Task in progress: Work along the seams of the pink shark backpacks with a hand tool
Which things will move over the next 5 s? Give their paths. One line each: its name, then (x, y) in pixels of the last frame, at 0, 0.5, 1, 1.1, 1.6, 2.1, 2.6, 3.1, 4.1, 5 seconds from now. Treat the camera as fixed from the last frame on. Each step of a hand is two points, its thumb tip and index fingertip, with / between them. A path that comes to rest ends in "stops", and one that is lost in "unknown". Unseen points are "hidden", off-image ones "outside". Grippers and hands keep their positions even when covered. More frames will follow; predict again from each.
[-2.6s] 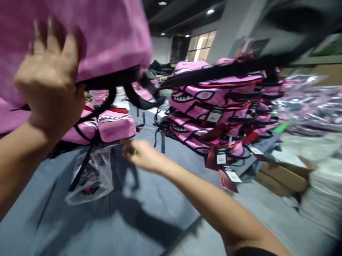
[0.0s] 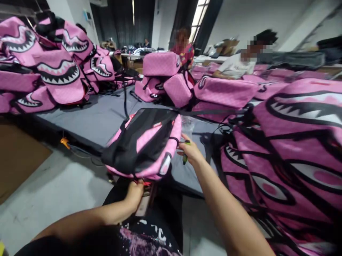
pink shark backpack: (145, 142) (144, 150) (154, 151) (156, 150) (163, 145) (156, 144) (153, 144) (153, 145) (154, 146) (154, 147)
green pen-shaped hand tool: (186, 151) (163, 147) (172, 169) (173, 169) (177, 172) (194, 154) (192, 158) (190, 157) (190, 155) (190, 159)
right hand: (178, 143)/(181, 135) (153, 142)/(155, 134) (173, 172)/(170, 162) (173, 172)/(170, 162) (177, 174)/(174, 166) (191, 146)/(191, 150) (181, 152)/(181, 156) (180, 151)/(178, 157) (179, 150)/(177, 158) (179, 153)/(181, 155)

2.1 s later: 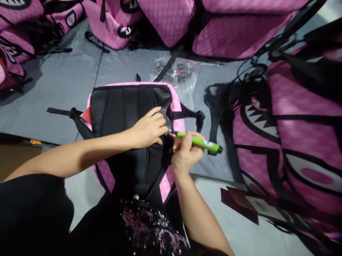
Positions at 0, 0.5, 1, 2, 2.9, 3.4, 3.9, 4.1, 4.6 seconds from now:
pink shark backpack: (134, 137) (132, 132) (133, 132) (135, 128) (136, 132) (144, 142) (154, 194) (168, 216) (174, 187)
green pen-shaped hand tool: (198, 142) (193, 143) (190, 141) (190, 138) (190, 144) (177, 152) (188, 183) (195, 203) (203, 188)
left hand: (164, 140)/(163, 131) (164, 139)/(162, 136) (165, 138)/(161, 136) (166, 134)/(161, 136) (166, 136)/(161, 136) (160, 127)/(162, 121) (186, 192)/(173, 166) (170, 163)/(180, 146) (164, 146)/(197, 116)
right hand: (191, 130)/(191, 133) (176, 135)/(176, 138) (174, 134)/(172, 139) (173, 132)/(171, 141) (173, 136)/(177, 136) (168, 143)/(175, 131) unknown

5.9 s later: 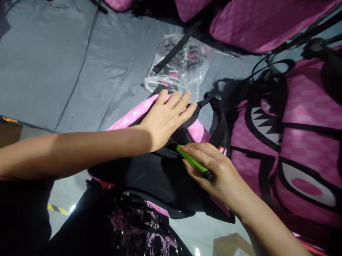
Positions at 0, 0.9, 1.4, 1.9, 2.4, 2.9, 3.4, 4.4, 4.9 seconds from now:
pink shark backpack: (168, 164) (166, 162) (162, 161) (165, 162) (178, 173) (183, 176) (179, 171) (178, 160) (178, 163)
green pen-shaped hand tool: (193, 162) (186, 155) (181, 151) (184, 154) (167, 151) (170, 159) (159, 159) (149, 142) (152, 143)
left hand: (170, 130)/(197, 105) (173, 127)/(196, 105) (173, 122)/(194, 104) (167, 126)/(194, 103) (146, 128)/(188, 100) (141, 125)/(186, 92) (134, 122)/(162, 75) (136, 118)/(155, 84) (136, 119)/(154, 84)
right hand: (186, 162)/(177, 149) (172, 149)/(171, 143) (173, 148)/(172, 142) (174, 149)/(172, 143) (159, 147)/(157, 140) (161, 156)/(159, 149) (148, 157)/(145, 148) (143, 139)/(141, 131) (143, 141)/(141, 132)

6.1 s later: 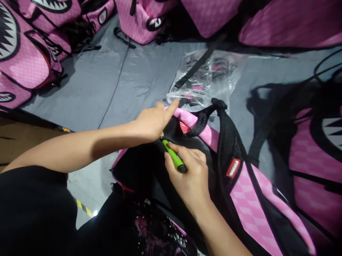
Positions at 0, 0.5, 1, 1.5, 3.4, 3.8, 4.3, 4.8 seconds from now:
pink shark backpack: (203, 181) (201, 180) (201, 179) (182, 189) (158, 197) (162, 193) (164, 185) (158, 180)
green pen-shaped hand tool: (173, 155) (170, 154) (175, 153) hidden (199, 181) (181, 156) (154, 147) (136, 141)
left hand: (157, 131)/(175, 102) (157, 131)/(175, 103) (158, 130)/(174, 102) (138, 146)/(146, 118) (155, 141)/(161, 141) (132, 150)/(123, 122) (129, 152)/(124, 133) (129, 150)/(129, 139)

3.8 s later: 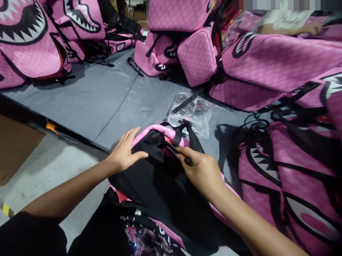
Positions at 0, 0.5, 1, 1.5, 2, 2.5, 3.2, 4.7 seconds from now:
pink shark backpack: (171, 188) (168, 181) (164, 180) (171, 186) (171, 181) (168, 180) (165, 172) (161, 167)
green pen-shaped hand tool: (186, 159) (164, 152) (147, 146) (152, 144) (147, 149) (152, 156) (159, 167) (148, 158)
left hand: (147, 152)/(142, 128) (140, 155)/(138, 137) (140, 153)/(138, 144) (141, 157)/(137, 144) (140, 157)/(137, 144) (139, 156)/(137, 145) (137, 160)/(135, 147) (135, 163)/(134, 148)
right hand: (180, 153)/(174, 150) (167, 159)/(161, 162) (146, 148)/(142, 149) (144, 150)/(141, 152) (148, 150)/(146, 152) (150, 156)/(146, 154) (154, 167)/(154, 173) (145, 157)/(145, 161)

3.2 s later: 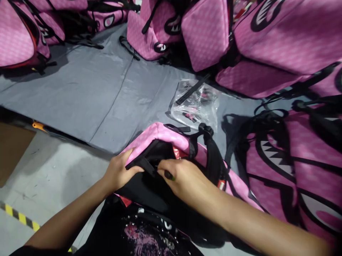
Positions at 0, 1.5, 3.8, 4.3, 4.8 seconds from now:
pink shark backpack: (179, 185) (183, 178) hidden outside outside
green pen-shaped hand tool: (168, 174) (154, 164) hidden hidden hidden
right hand: (162, 175)/(163, 182) (151, 163)/(151, 167) unknown

